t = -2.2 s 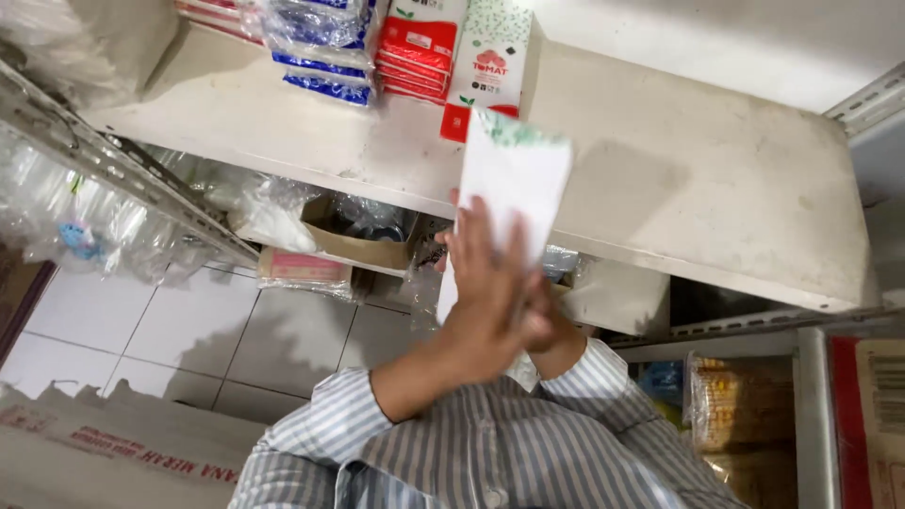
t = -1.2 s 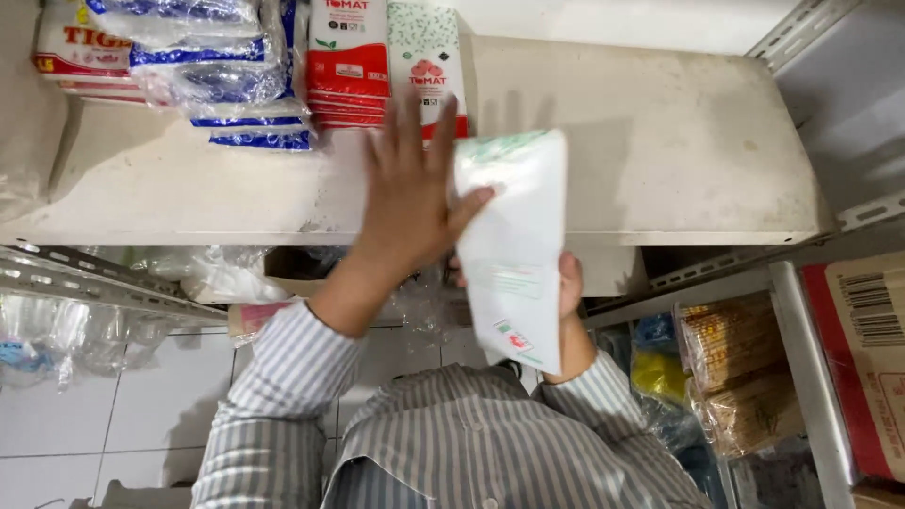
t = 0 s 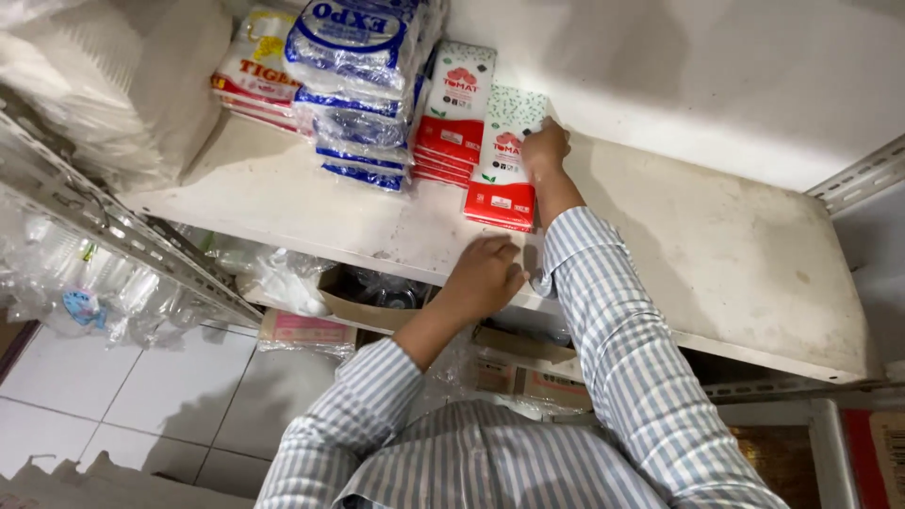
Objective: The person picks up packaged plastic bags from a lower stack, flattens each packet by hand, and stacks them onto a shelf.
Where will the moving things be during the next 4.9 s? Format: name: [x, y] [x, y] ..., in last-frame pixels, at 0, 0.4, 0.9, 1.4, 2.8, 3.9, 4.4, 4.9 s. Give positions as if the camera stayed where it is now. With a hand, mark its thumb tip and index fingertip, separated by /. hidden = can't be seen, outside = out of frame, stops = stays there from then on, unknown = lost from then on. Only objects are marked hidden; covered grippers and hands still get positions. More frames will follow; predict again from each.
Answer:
white and red TOMAT plastic bag packet: hidden hidden hidden outside outside outside [503, 482] [515, 360]
left hand: [523, 274]/[516, 252] [497, 260]/[497, 235] [429, 364]/[421, 336] outside outside outside [429, 503]/[461, 392] [453, 375]/[478, 295]
right hand: [536, 134]/[541, 121] [542, 150]/[540, 127] [529, 303]/[503, 283] [456, 462]/[420, 447] outside outside outside/[463, 473] [543, 416]/[555, 319]

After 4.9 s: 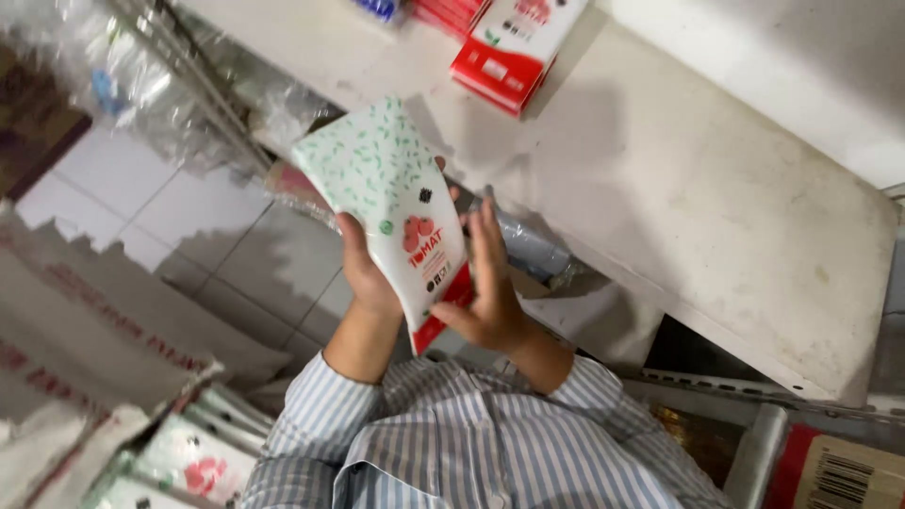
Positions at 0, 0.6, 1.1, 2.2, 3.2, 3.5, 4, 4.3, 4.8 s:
white and red TOMAT plastic bag packet: [403, 223] [520, 122] [546, 115] [534, 33] [520, 29] stops
left hand: [336, 218]/[411, 162] [533, 222]/[566, 137] [504, 244]/[548, 130] [469, 138]/[485, 102] [405, 245]/[424, 226] [306, 360]/[313, 324] [203, 491]/[204, 464] outside outside
right hand: [432, 304]/[481, 212] [583, 146]/[546, 103] [601, 123]/[557, 87] outside [520, 236]/[505, 205] [420, 300]/[395, 273] [234, 447]/[206, 431] outside outside

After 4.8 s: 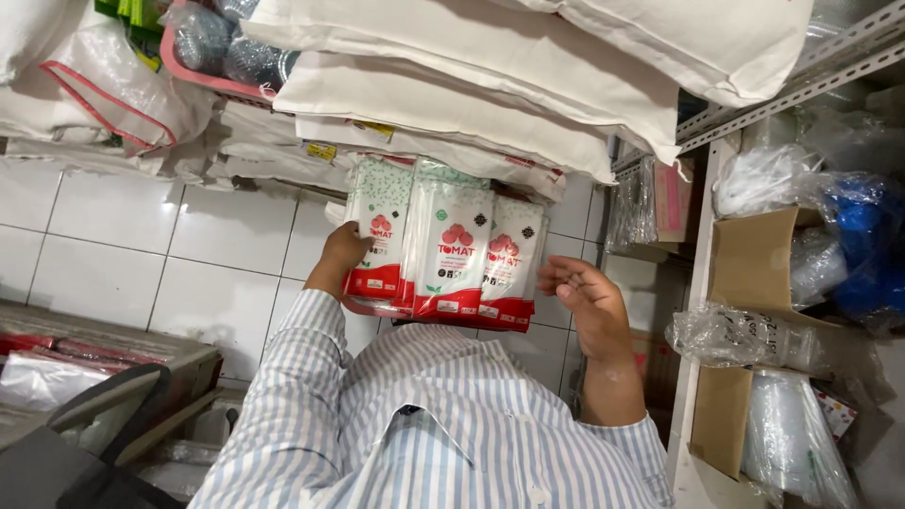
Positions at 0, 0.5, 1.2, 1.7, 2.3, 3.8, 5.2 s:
white and red TOMAT plastic bag packet: [379, 232] [423, 264] [799, 371] [888, 414] outside outside outside
left hand: [372, 242]/[360, 229] [420, 258]/[412, 255] [789, 454]/[861, 398] outside outside outside [892, 379]/outside
right hand: [564, 287]/[553, 260] [557, 295]/[541, 267] [834, 414]/[783, 331] [880, 460]/[848, 379] outside outside outside

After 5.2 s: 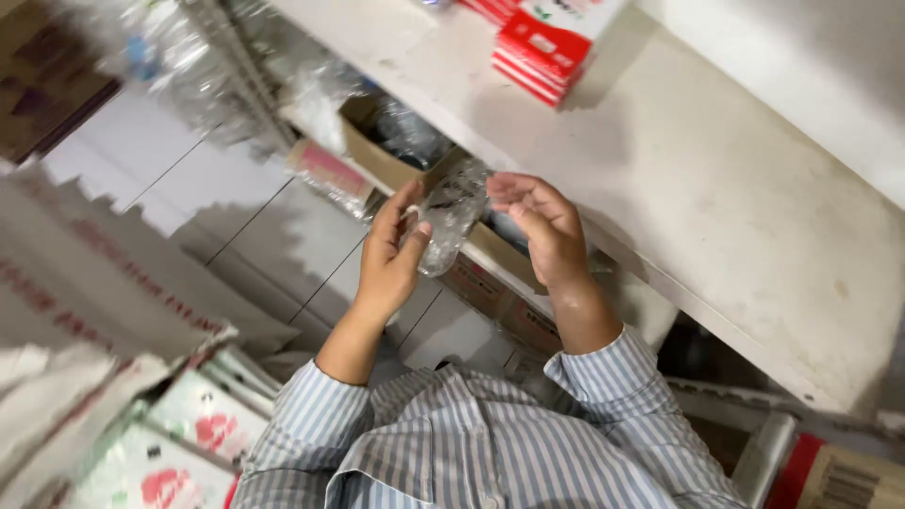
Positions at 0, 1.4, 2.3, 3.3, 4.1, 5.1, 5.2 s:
white and red TOMAT plastic bag packet: hidden outside [124, 501] [395, 293] [588, 116] outside outside
left hand: [424, 226]/[412, 182] outside outside/[145, 501] [321, 298]/[381, 215] [570, 183]/[592, 98] outside outside
right hand: [516, 206]/[499, 177] [137, 508]/[118, 496] [193, 473]/[169, 436] [409, 401]/[400, 333] [609, 171]/[550, 121] outside outside

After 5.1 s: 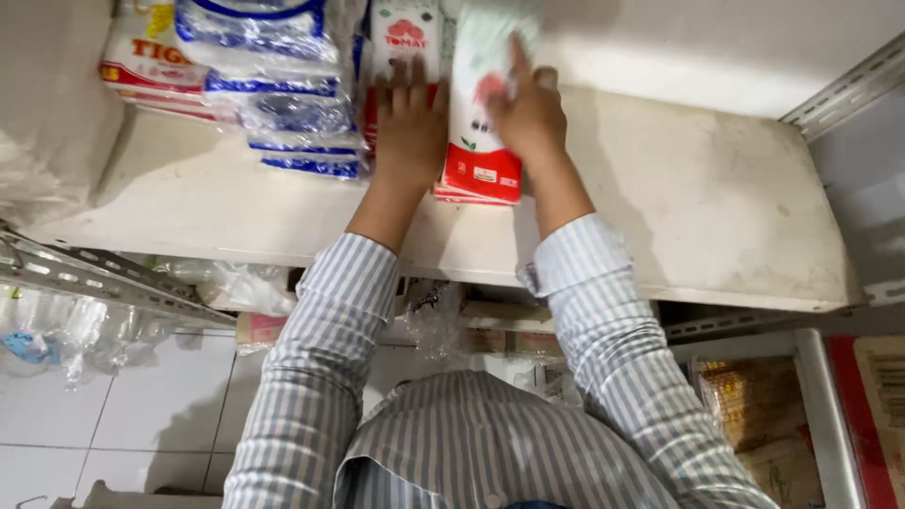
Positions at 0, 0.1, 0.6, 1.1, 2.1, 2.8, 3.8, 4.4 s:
left hand: [443, 120]/[445, 80] [441, 124]/[441, 97] [440, 129]/[447, 97] [436, 131]/[443, 85] [465, 369]/[456, 342] outside outside outside
right hand: [495, 94]/[519, 42] [492, 103]/[493, 74] [500, 87]/[502, 63] [471, 124]/[492, 86] [533, 325]/[515, 309] outside outside outside

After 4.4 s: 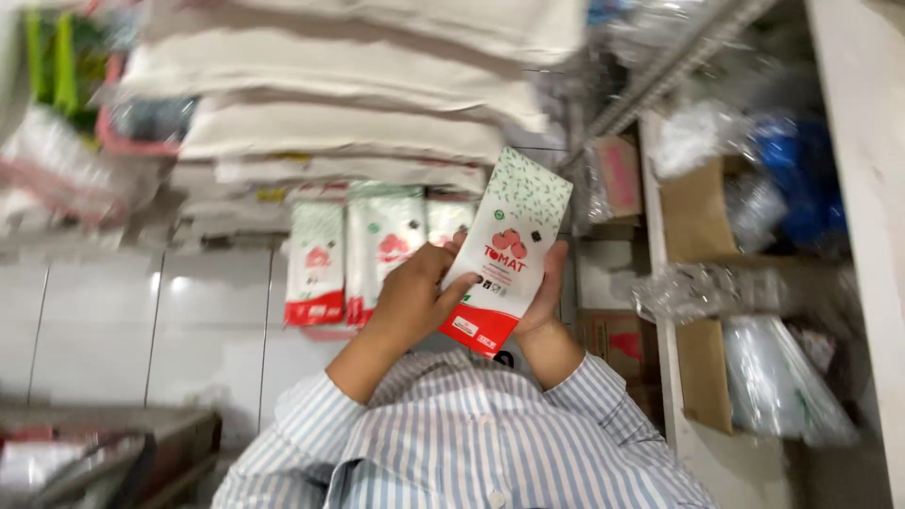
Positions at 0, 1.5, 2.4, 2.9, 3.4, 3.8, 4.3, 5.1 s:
white and red TOMAT plastic bag packet: [505, 252] [871, 305] outside outside outside outside outside outside
left hand: [471, 280]/[454, 265] [849, 268]/[874, 256] [854, 239]/[866, 290] outside outside outside [892, 217]/outside [669, 261]/[668, 264]
right hand: [569, 242]/[481, 221] [806, 352]/[859, 296] outside [889, 226]/outside outside outside outside [774, 305]/[785, 280]

